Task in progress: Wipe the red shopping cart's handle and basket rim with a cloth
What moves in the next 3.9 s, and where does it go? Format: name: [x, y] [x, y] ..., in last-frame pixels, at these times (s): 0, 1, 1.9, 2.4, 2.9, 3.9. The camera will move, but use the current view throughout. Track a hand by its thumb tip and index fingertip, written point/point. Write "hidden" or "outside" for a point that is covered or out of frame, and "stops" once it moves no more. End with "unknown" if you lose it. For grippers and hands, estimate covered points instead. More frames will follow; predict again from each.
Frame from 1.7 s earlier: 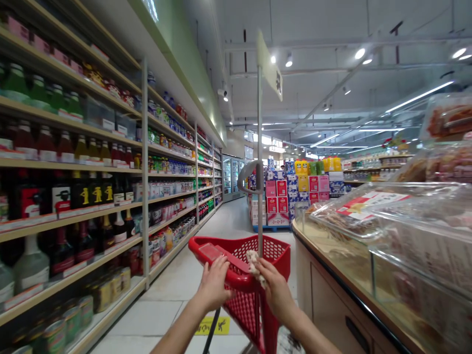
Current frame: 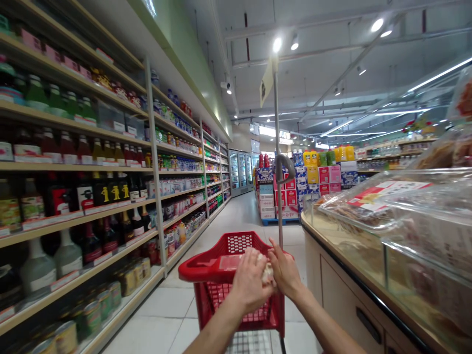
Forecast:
off-white cloth: [268, 272] [256, 269] [237, 262] [264, 272] [261, 274] [238, 271]
left hand: [264, 277]/[262, 259] [252, 262]/[250, 254] [237, 263]/[241, 252] [257, 271]/[259, 258] [252, 273]/[253, 257] [229, 272]/[234, 258]
right hand: [273, 251]/[269, 238] [279, 254]/[278, 239] [276, 262]/[273, 245] [280, 256]/[280, 239] [274, 256]/[273, 239] [273, 264]/[270, 246]

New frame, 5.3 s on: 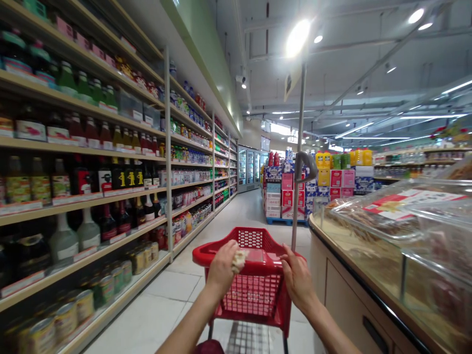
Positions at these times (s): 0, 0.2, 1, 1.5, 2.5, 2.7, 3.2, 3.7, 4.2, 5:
off-white cloth: [238, 261] [253, 262] [214, 254] [230, 258] [272, 274] [243, 260] [235, 252] [250, 257] [259, 263] [205, 255]
left hand: [242, 262]/[246, 248] [249, 261]/[252, 249] [220, 259]/[222, 247] [229, 257]/[231, 248] [264, 270]/[266, 255] [246, 259]/[248, 249] [242, 254]/[245, 249] [253, 259]/[254, 249] [254, 263]/[255, 250] [213, 258]/[216, 247]

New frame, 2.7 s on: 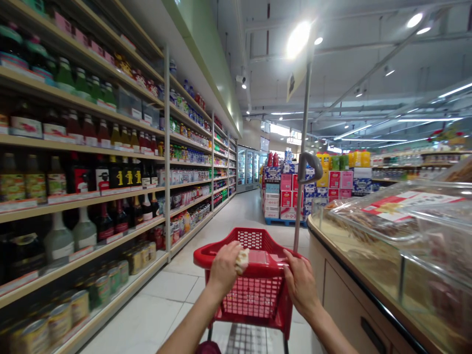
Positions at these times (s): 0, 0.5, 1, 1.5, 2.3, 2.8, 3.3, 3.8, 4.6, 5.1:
off-white cloth: [242, 261] [234, 252] [249, 258] [258, 264] [203, 255] [223, 261] [233, 262] [246, 267] [265, 273] [274, 265]
left hand: [245, 260]/[247, 250] [241, 255]/[244, 249] [252, 259]/[253, 250] [254, 264]/[254, 251] [212, 258]/[215, 247] [223, 260]/[226, 248] [226, 261]/[229, 249] [237, 264]/[243, 251] [258, 268]/[262, 256] [270, 265]/[272, 241]

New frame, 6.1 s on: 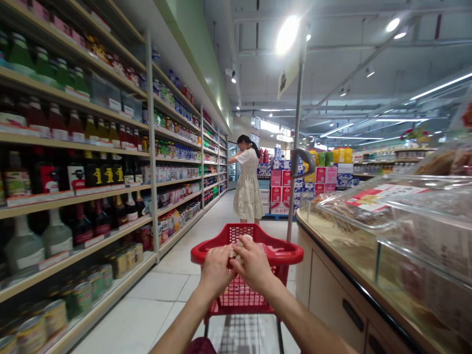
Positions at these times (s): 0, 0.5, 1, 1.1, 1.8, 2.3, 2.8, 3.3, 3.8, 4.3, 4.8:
off-white cloth: [234, 252] [241, 251] [241, 251] [261, 248] [269, 244] [268, 244] [266, 244] [273, 243] [283, 244] [296, 242] [289, 239]
right hand: [240, 260]/[235, 251] [245, 256]/[239, 249] [242, 257]/[237, 249] [263, 254]/[256, 247] [269, 251]/[265, 250] [275, 254]/[268, 250] [274, 255]/[265, 249] [281, 253]/[272, 247] [287, 252]/[281, 241] [297, 249]/[289, 238] [295, 241]/[290, 235]

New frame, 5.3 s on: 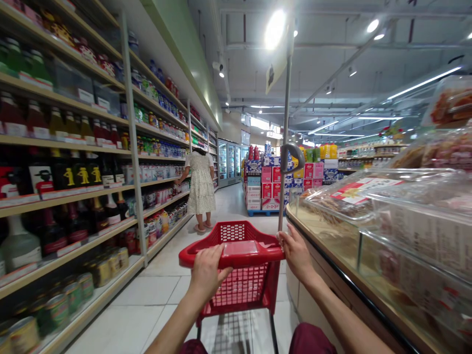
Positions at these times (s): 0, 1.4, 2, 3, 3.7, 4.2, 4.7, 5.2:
red shopping cart: [236, 272] [236, 274] [237, 271] [237, 272] [238, 271] [238, 270] [243, 267] [243, 263]
off-white cloth: [281, 238] [279, 248] [259, 251] [260, 243] [277, 243] [284, 240] [281, 238] [254, 238]
right hand: [282, 243]/[277, 236] [283, 254]/[272, 241] [261, 261]/[256, 249] [270, 254]/[259, 245] [274, 247]/[265, 239] [282, 245]/[274, 236] [286, 241]/[278, 234] [261, 248]/[252, 242]

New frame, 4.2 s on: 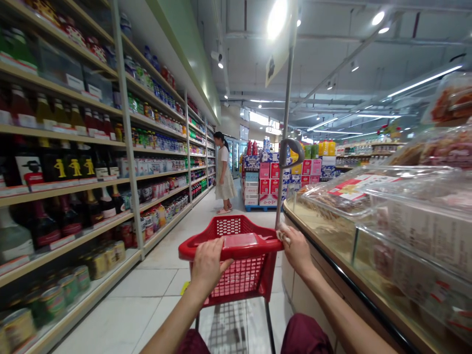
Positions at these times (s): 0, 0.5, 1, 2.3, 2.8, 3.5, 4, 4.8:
off-white cloth: [281, 234] [277, 232] [251, 233] [298, 226] [262, 246] [270, 263] [283, 247] [296, 238]
left hand: [229, 256]/[225, 239] [243, 255]/[237, 238] [250, 253]/[240, 252] [240, 263]/[241, 266] [268, 259]/[266, 248] [268, 271]/[273, 261] [238, 282]/[240, 259] [236, 283]/[240, 259]
right hand: [279, 239]/[271, 230] [282, 235]/[275, 228] [257, 242]/[248, 237] [295, 238]/[289, 233] [271, 239]/[268, 234] [281, 260]/[269, 246] [294, 247]/[281, 239] [305, 245]/[290, 232]

